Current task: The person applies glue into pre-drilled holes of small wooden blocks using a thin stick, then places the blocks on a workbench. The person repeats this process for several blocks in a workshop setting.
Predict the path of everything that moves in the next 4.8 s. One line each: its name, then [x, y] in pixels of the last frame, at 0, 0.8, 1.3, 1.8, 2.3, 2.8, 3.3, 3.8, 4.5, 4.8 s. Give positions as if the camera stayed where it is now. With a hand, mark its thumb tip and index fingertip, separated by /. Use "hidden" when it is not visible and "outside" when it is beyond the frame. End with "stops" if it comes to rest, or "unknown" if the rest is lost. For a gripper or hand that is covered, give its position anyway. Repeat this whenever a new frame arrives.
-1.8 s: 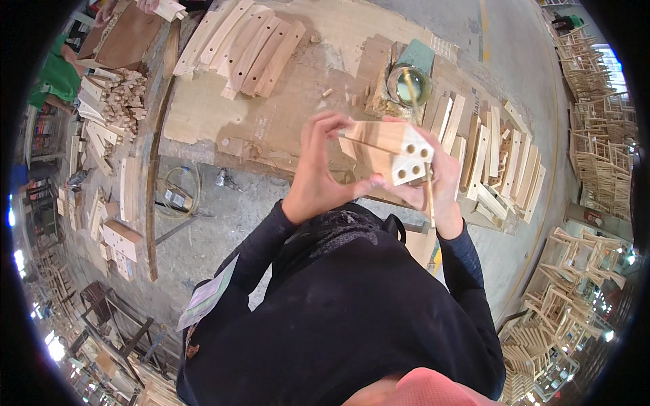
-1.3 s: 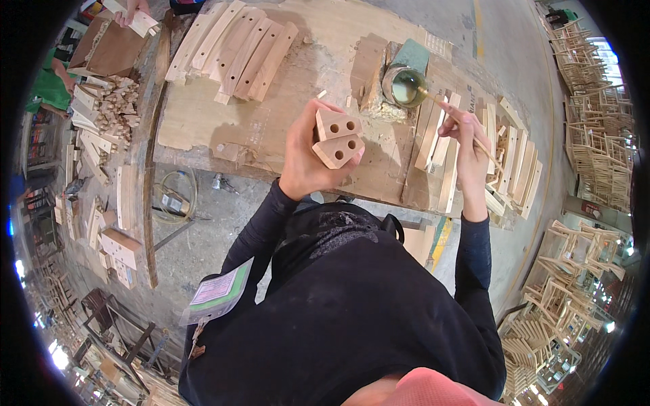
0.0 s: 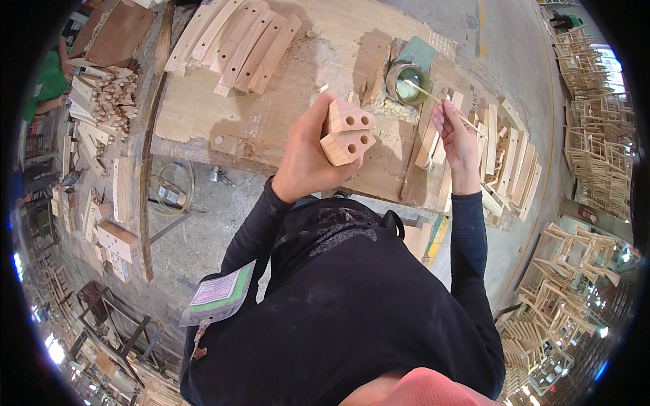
thin wooden glue stick: [450, 111] [479, 124] [486, 167] [484, 163] [485, 158] [483, 167] [483, 167] [496, 167] stops
pair of drilled wooden blocks: [343, 135] [334, 146] [337, 151] [336, 154] [338, 156] [339, 154] [338, 155] [340, 157] stops
left hand: [356, 148]/[346, 117] [356, 154]/[350, 121] [369, 160]/[364, 130] [375, 161]/[364, 135] [377, 162]/[364, 136] [379, 162]/[369, 130] [377, 164]/[372, 133] [378, 169]/[371, 139] [383, 175]/[379, 139] [382, 173]/[377, 138]
right hand: [447, 107]/[442, 102] [478, 108]/[470, 101] [466, 163]/[478, 154] [461, 159]/[472, 151] [468, 154]/[478, 146] [463, 164]/[474, 154] [459, 164]/[471, 155] [484, 164]/[496, 154] [478, 153]/[485, 151] [478, 153]/[487, 151]

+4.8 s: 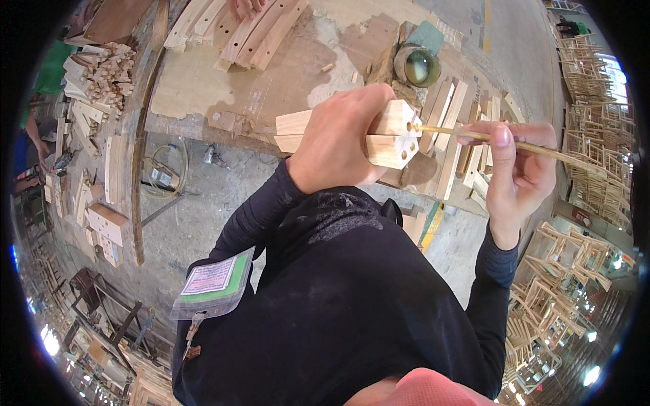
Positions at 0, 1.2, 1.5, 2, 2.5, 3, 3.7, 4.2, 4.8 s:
thin wooden glue stick: [511, 143] [462, 92] [489, 102] [499, 128] [503, 135] [507, 133] [520, 142] [495, 111] [520, 194]
pair of drilled wooden blocks: [350, 133] [339, 122] [342, 125] [343, 131] [345, 132] [346, 131] [245, 100] [231, 94] [220, 12]
left hand: [391, 150]/[388, 113] [366, 132]/[360, 101] [373, 135]/[362, 110] [380, 141]/[374, 115] [381, 145]/[375, 115] [386, 143]/[377, 117] [196, 98]/[212, 89] [192, 88]/[205, 85] [255, 10]/outside
right hand: [495, 131]/[503, 131] [469, 89]/[460, 87] [499, 97]/[490, 95] [473, 120]/[479, 118] [476, 124]/[481, 123] [482, 124]/[485, 121] [527, 137]/[519, 133] [503, 106]/[494, 105] [513, 179]/[511, 170]

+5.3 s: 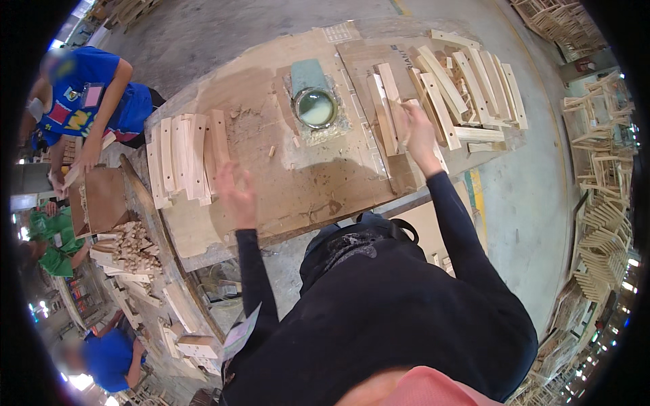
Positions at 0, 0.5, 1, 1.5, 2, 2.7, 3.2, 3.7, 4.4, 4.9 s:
thin wooden glue stick: [408, 124] [394, 100] [423, 151] [419, 182] [371, 113] [367, 101] [365, 96] [389, 98] [387, 163] [384, 162]
pair of drilled wooden blocks: [387, 109] [390, 108] [394, 127] [356, 168] [331, 192] [303, 202] [300, 200] [299, 206] [299, 216] [298, 220]
left hand: [247, 173]/[235, 164] [335, 202]/[331, 192] [417, 140]/[393, 117] [373, 169]/[357, 152] [349, 192]/[334, 178] [317, 203]/[303, 186] [318, 203]/[301, 183] [323, 203]/[306, 181] [327, 210]/[310, 186] [326, 212]/[312, 190]
right hand: [400, 118]/[404, 105] [380, 111]/[398, 84] [387, 170]/[413, 125] [396, 171]/[400, 142] [361, 111]/[360, 107] [345, 105]/[344, 106] [362, 90]/[359, 92] [388, 92]/[383, 92] [362, 176]/[366, 161] [358, 177]/[361, 164]

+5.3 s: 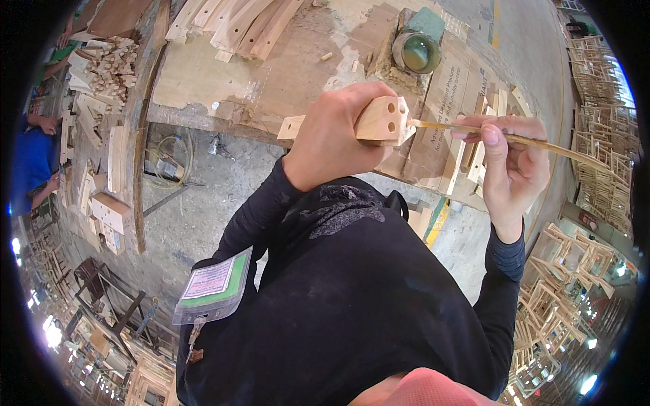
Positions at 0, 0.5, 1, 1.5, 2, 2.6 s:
left hand: [385, 139]/[393, 103] [389, 143]/[397, 109] [393, 146]/[398, 113] [394, 147]/[400, 114] [395, 147]/[406, 111] [400, 144]/[405, 110]
right hand: [482, 130]/[485, 124] [487, 121]/[492, 116] [476, 125]/[480, 121] [494, 133]/[499, 129] [482, 126]/[487, 122] [496, 127]/[499, 120]

